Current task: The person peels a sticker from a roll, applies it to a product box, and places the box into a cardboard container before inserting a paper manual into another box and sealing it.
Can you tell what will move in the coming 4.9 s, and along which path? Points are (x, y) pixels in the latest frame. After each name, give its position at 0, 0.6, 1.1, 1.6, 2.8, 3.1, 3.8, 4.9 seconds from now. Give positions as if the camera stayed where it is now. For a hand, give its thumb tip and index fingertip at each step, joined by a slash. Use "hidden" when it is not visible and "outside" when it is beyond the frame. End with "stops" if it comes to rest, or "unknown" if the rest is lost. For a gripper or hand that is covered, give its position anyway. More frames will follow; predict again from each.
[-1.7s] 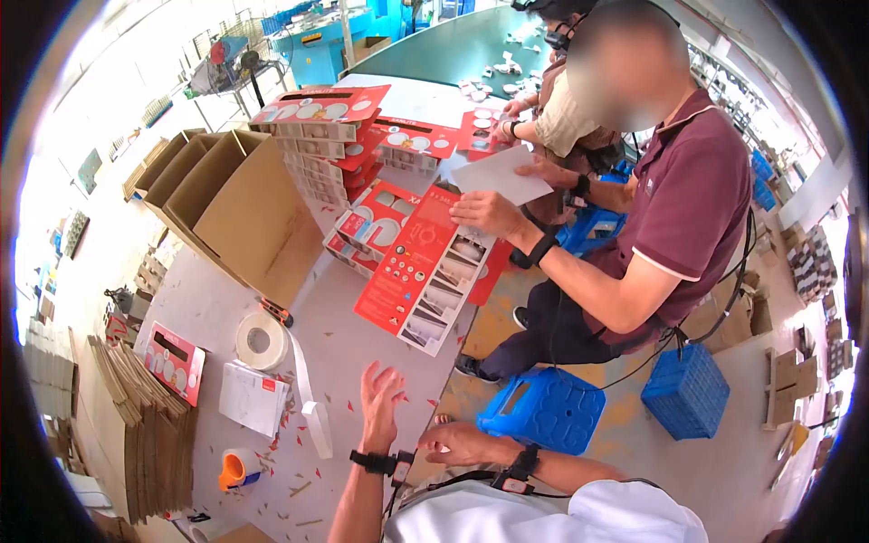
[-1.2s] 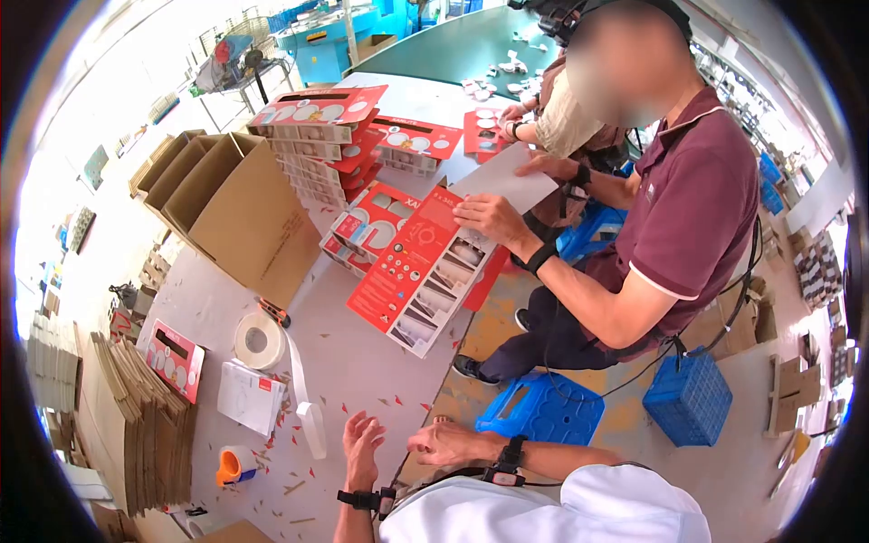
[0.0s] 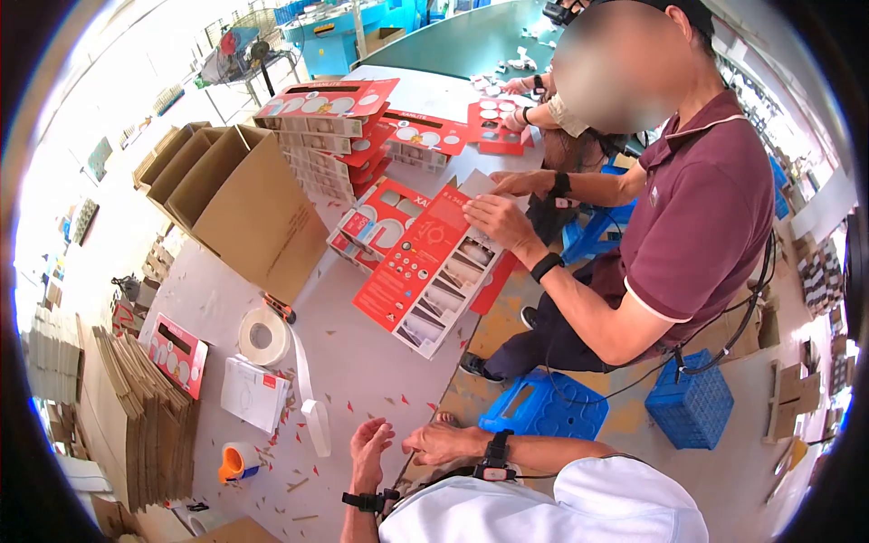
red product box: (432, 271) (432, 271) (432, 271) (432, 271) (312, 440) (304, 486) (304, 495) (310, 479)

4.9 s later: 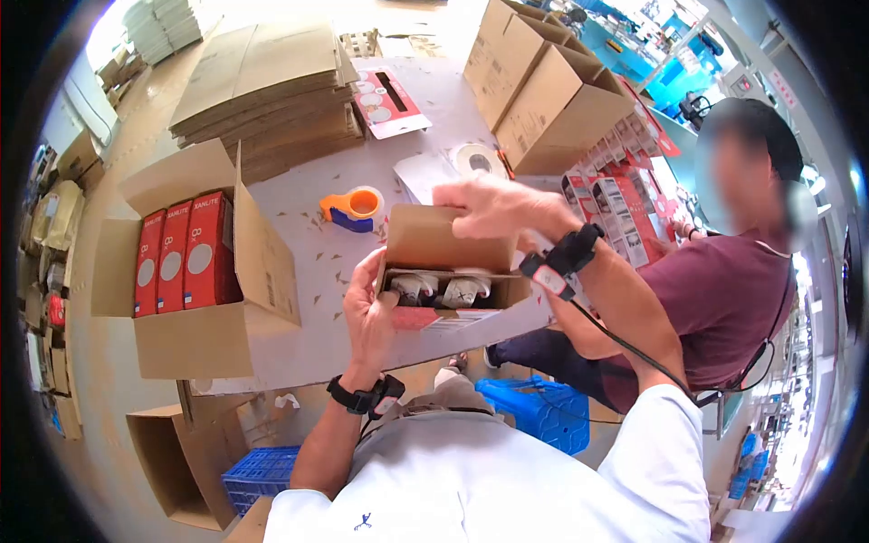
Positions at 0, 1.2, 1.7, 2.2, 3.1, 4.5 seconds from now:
red product box: (448, 278) (435, 277) (435, 280) (434, 284) (420, 263) (430, 276)
left hand: (392, 296)/(388, 249) (392, 248)/(385, 244) (402, 276)/(386, 260) (408, 324)/(397, 278) (381, 280)/(370, 246) (412, 270)/(397, 229)
right hand: (463, 227)/(447, 209) (508, 255)/(514, 254) (484, 283)/(502, 262) (479, 324)/(488, 277) (473, 267)/(478, 234) (475, 283)/(476, 251)

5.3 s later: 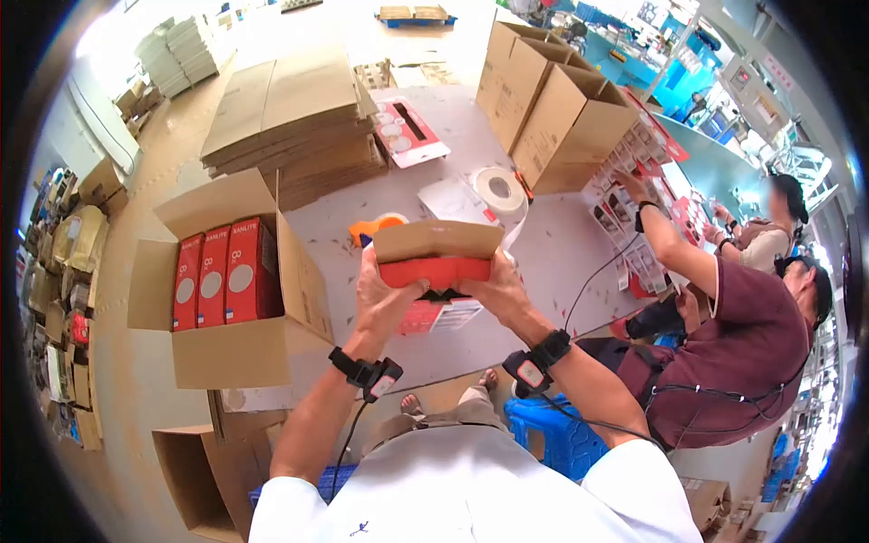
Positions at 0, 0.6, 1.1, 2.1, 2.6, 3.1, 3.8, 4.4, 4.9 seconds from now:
left hand: (423, 280)/(397, 241) (414, 281)/(404, 239) (408, 290)/(409, 273) (406, 287)/(404, 257) (399, 305)/(408, 273) (428, 303)/(430, 270) (440, 310)/(436, 276) stops
right hand: (453, 282)/(459, 243) (469, 283)/(472, 241) (479, 299)/(479, 282) (473, 291)/(471, 264) (473, 306)/(466, 275) (476, 307)/(470, 281) (456, 305)/(471, 301) (459, 312)/(456, 305) (462, 309)/(451, 303)

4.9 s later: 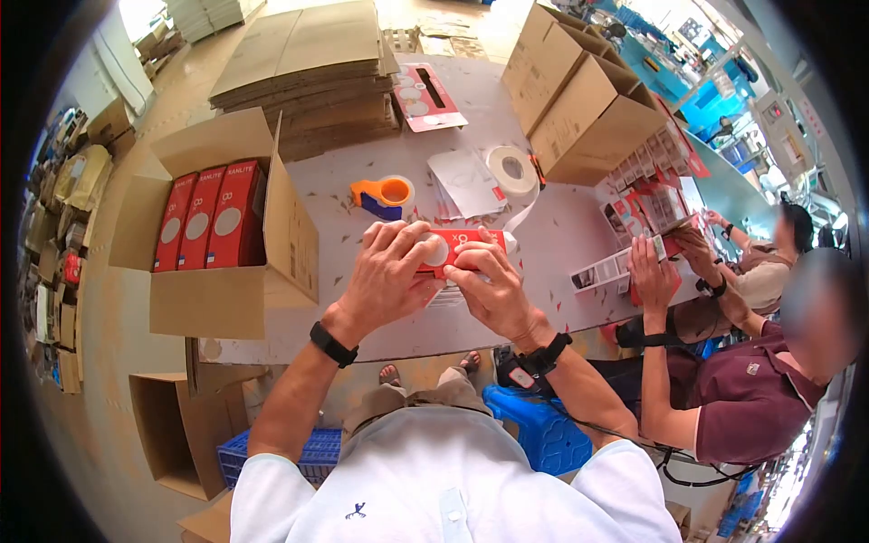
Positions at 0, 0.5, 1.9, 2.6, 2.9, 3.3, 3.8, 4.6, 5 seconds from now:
red product box: (440, 258) (442, 257) (347, 223) (331, 252) stops
white sticker roll strip: (519, 219) (519, 219) (519, 219) (523, 206) (528, 193) (541, 187) (529, 208) (515, 221) (514, 222)
left hand: (437, 284)/(437, 243) (433, 282)/(435, 244) (358, 235)/(350, 202) (466, 276)/(465, 258) (488, 266)/(479, 262) (498, 282)/(491, 280) (482, 303)/(476, 304) (479, 284)/(494, 296) (491, 291)/(495, 296)
right hand: (457, 282)/(447, 274) (456, 280)/(450, 273) (519, 284)/(524, 273) (509, 251)/(510, 252) (511, 252)/(509, 258) (509, 264)/(509, 266) (498, 280)/(499, 302) (504, 275)/(502, 281) (505, 276)/(503, 283)

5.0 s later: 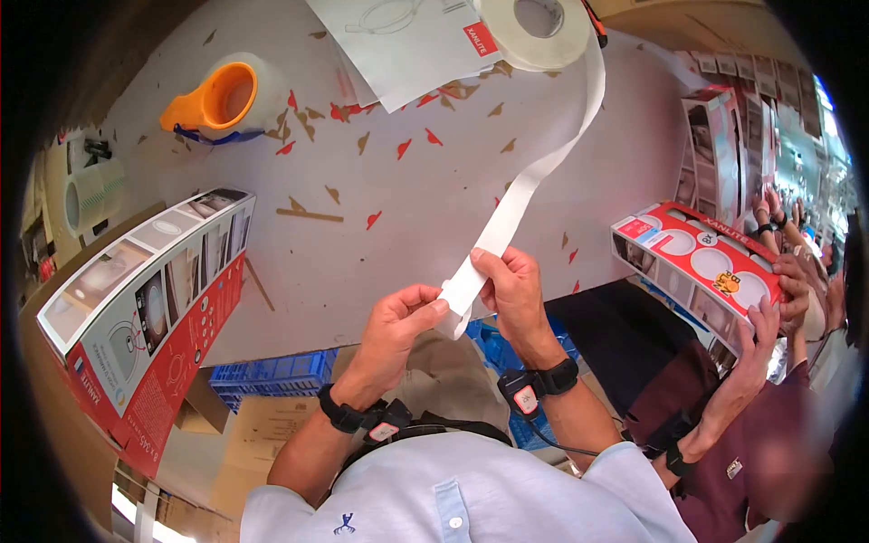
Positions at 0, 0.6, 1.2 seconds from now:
white sticker roll strip: (497, 233) (486, 236) (459, 245)
right hand: (476, 250)/(471, 264) (484, 304)/(483, 293) (475, 312)/(476, 307)

